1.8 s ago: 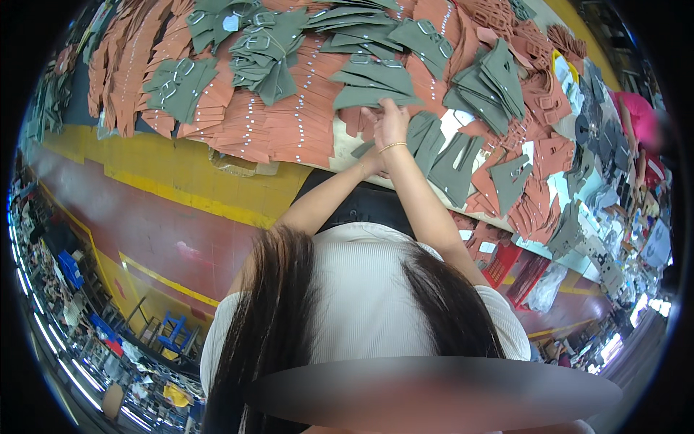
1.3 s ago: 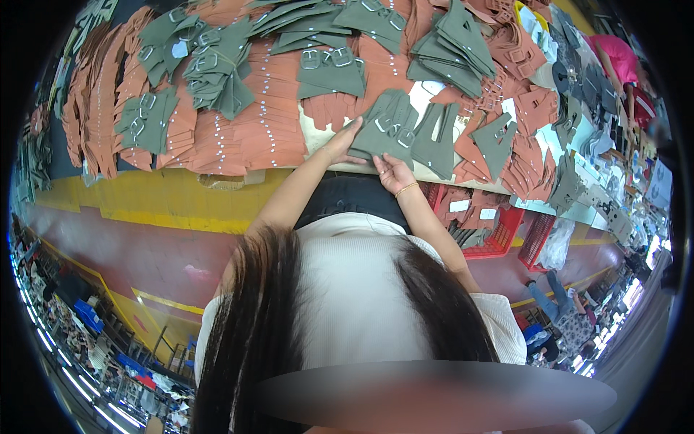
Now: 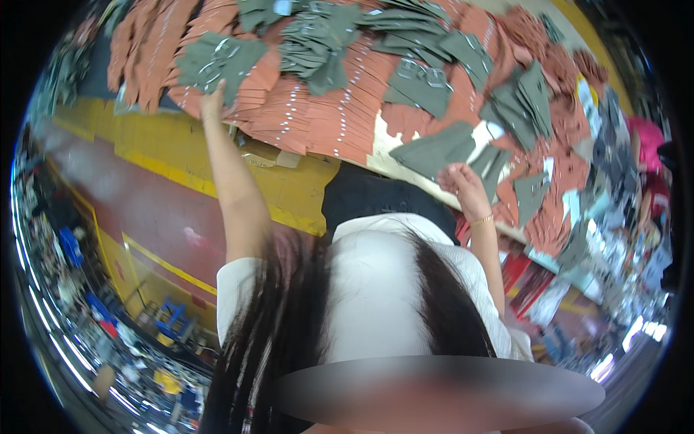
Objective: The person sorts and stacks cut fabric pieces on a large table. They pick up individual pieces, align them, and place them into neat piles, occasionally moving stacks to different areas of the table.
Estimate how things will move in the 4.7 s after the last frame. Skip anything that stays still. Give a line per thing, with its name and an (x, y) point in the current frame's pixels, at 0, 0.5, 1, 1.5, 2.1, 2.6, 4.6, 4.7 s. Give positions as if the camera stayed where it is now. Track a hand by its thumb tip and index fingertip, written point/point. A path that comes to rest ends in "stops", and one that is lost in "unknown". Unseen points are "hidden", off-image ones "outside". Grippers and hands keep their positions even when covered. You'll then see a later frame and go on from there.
green fabric piece with buckles: (419, 89) (419, 89) (419, 89) (419, 89) (419, 89) (419, 89) (221, 66) (223, 65)
slotted green fabric piece: (489, 174) (489, 174) (489, 174) (487, 178) (440, 157) (442, 154) hidden hidden
left hand: (223, 79)/(224, 93) (381, 118)/(379, 112) (411, 161)/(413, 141) (410, 160)/(405, 140) (404, 156)/(404, 146) (413, 161)/(406, 155) (235, 80)/(225, 73) (235, 79)/(224, 72)
right hand: (452, 167)/(446, 171) (473, 194)/(475, 195) (475, 198)/(489, 197) (486, 196)/(494, 197) (446, 181)/(450, 178) (443, 176)/(462, 166) (429, 176)/(425, 184) (429, 175)/(426, 182)

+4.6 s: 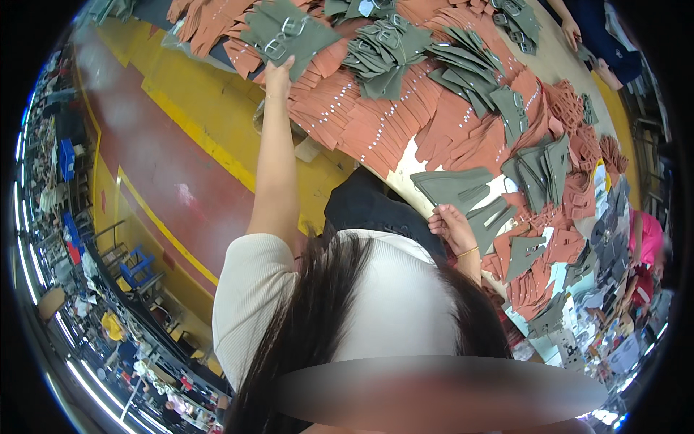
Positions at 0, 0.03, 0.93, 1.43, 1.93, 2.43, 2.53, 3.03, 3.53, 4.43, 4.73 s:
green fabric piece with buckles: (510, 113) (510, 113) (510, 113) (510, 113) (510, 113) (510, 113) (510, 113) (510, 113) (510, 113) (477, 187) (459, 199)
slotted green fabric piece: (526, 255) (526, 255) (526, 255) (526, 255) (525, 252) (539, 249) (546, 235) (460, 193) (460, 194) (453, 204) hidden
left hand: (297, 56)/(290, 45) (296, 55)/(288, 45) (435, 185)/(439, 171) (430, 185)/(433, 173) (429, 185)/(434, 173) (427, 181)/(429, 171) (428, 182)/(429, 173) (434, 178)/(429, 177) (435, 192)/(429, 184) (440, 186)/(439, 185) (450, 185)/(443, 185)
right hand: (441, 207)/(436, 213) (442, 206)/(437, 212) (472, 240)/(486, 238) (468, 241)/(485, 241) (506, 264)/(516, 274) (528, 257)/(531, 263) (531, 251)/(534, 255) (447, 213)/(452, 214) (497, 162)/(502, 160) (484, 204)/(483, 197) (454, 217)/(453, 214)

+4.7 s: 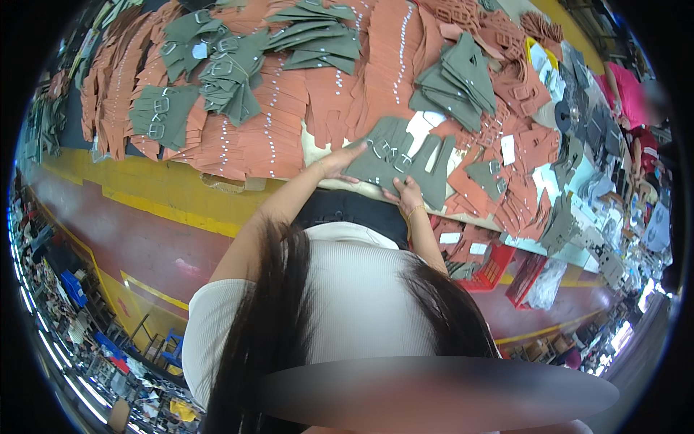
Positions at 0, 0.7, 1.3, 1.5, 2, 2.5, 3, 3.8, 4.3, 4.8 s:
green fabric piece with buckles: (385, 161) (163, 123) (168, 113) stops
slotted green fabric piece: (432, 174) (432, 174) (432, 174) (432, 174) (432, 174) (432, 174) (428, 172) (377, 155) stops
left hand: (367, 152)/(366, 154) (189, 140)/(183, 130) (188, 129)/(181, 132) (196, 138)/(189, 143) (233, 156)/(229, 159) (350, 166)/(348, 149) (352, 162)/(348, 155) (361, 164)/(350, 156) (362, 170)/(353, 171) (362, 176)/(351, 175)
right hand: (395, 178)/(394, 175) (389, 170)/(396, 175) (389, 174)/(393, 174) (390, 178)/(395, 176) (412, 191)/(417, 189) (430, 195)/(447, 191) (435, 192)/(446, 193) (394, 176)/(404, 170) (339, 106)/(339, 102) (335, 25)/(340, 44)

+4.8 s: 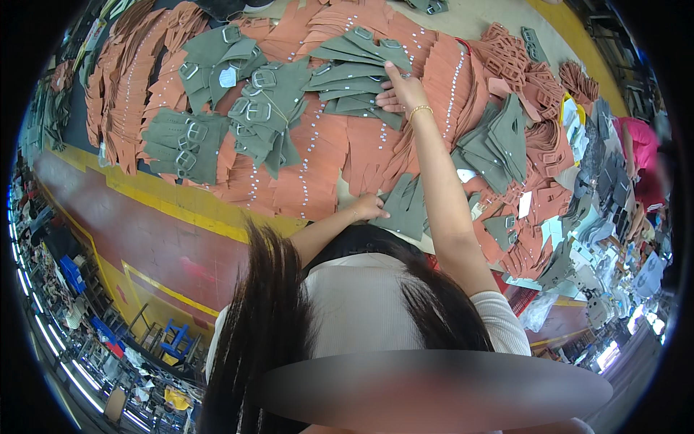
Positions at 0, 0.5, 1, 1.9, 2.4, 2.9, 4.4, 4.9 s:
green fabric piece with buckles: (361, 102) (355, 89) (397, 177) (398, 203) (398, 202) (399, 203) (362, 136) (359, 132)
left hand: (387, 218)/(376, 215) (388, 216)/(377, 213) (389, 211)/(377, 211) (383, 200)/(382, 195) (382, 200)/(381, 193) (378, 202)/(381, 201) (332, 141)/(342, 140) (345, 150)/(346, 143)
right hand: (386, 68)/(386, 86) (375, 74)/(370, 76) (420, 183)/(413, 169) (410, 220)/(419, 213) (411, 210)/(418, 206) (411, 216)/(416, 212) (386, 149)/(391, 145) (370, 60)/(358, 70)

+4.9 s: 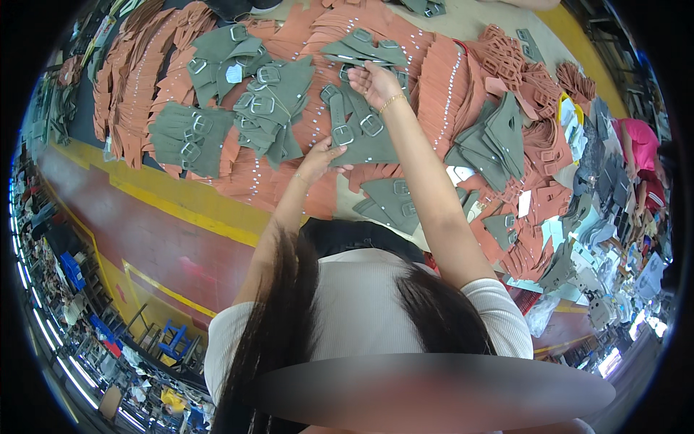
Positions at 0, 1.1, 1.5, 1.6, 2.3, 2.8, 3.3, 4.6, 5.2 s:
green fabric piece with buckles: (359, 128) (273, 144) (198, 139) (197, 136) stops
green fabric piece with buckles: (393, 200) (393, 200) (393, 200) (393, 200) (393, 200) (407, 202) (396, 194) (408, 210) (405, 206)
left hand: (345, 146)/(347, 140) (271, 172)/(266, 151) (216, 153)/(212, 151) (219, 153)/(215, 155) (220, 163)/(218, 180) (380, 183)/(375, 167) (380, 175)/(376, 167) (390, 199)/(389, 194) (385, 203)/(379, 188)
right hand: (370, 60)/(358, 69) (389, 183)/(387, 194) (374, 197)/(374, 204) (378, 196)/(377, 203) (445, 225)/(446, 224) (446, 235)/(462, 232) (452, 236)/(464, 235) (413, 215)/(417, 212) (409, 216)/(415, 210)

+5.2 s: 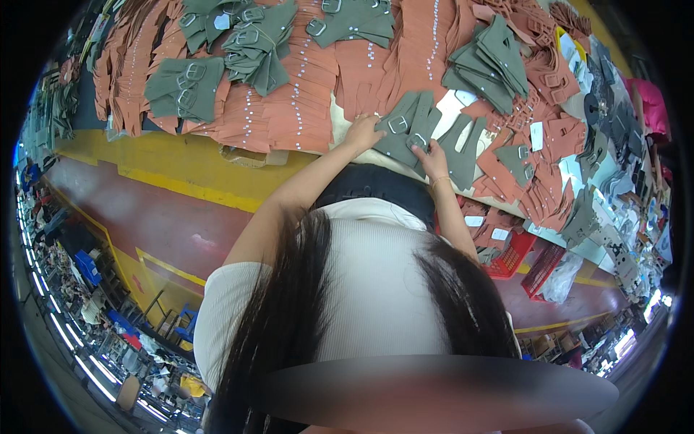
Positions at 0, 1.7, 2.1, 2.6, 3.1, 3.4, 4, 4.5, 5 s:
green fabric piece with buckles: (406, 131) (345, 76) (273, 65) (207, 83) (203, 83) (200, 84) (193, 88) stops
left hand: (386, 136)/(378, 122) (337, 81)/(351, 82) (274, 99)/(269, 87) (218, 97)/(207, 100) (220, 98)/(199, 119) (221, 100)/(191, 122) (182, 88)/(172, 102) (374, 115)/(369, 112) (373, 141)/(372, 122)
right hand: (413, 148)/(419, 143) (379, 79)/(386, 75) (394, 88)/(395, 94) (373, 108)/(376, 108) (377, 119)/(383, 118) (383, 125)/(387, 123) (433, 157)/(434, 158) (464, 178)/(466, 178) (461, 172)/(473, 172)

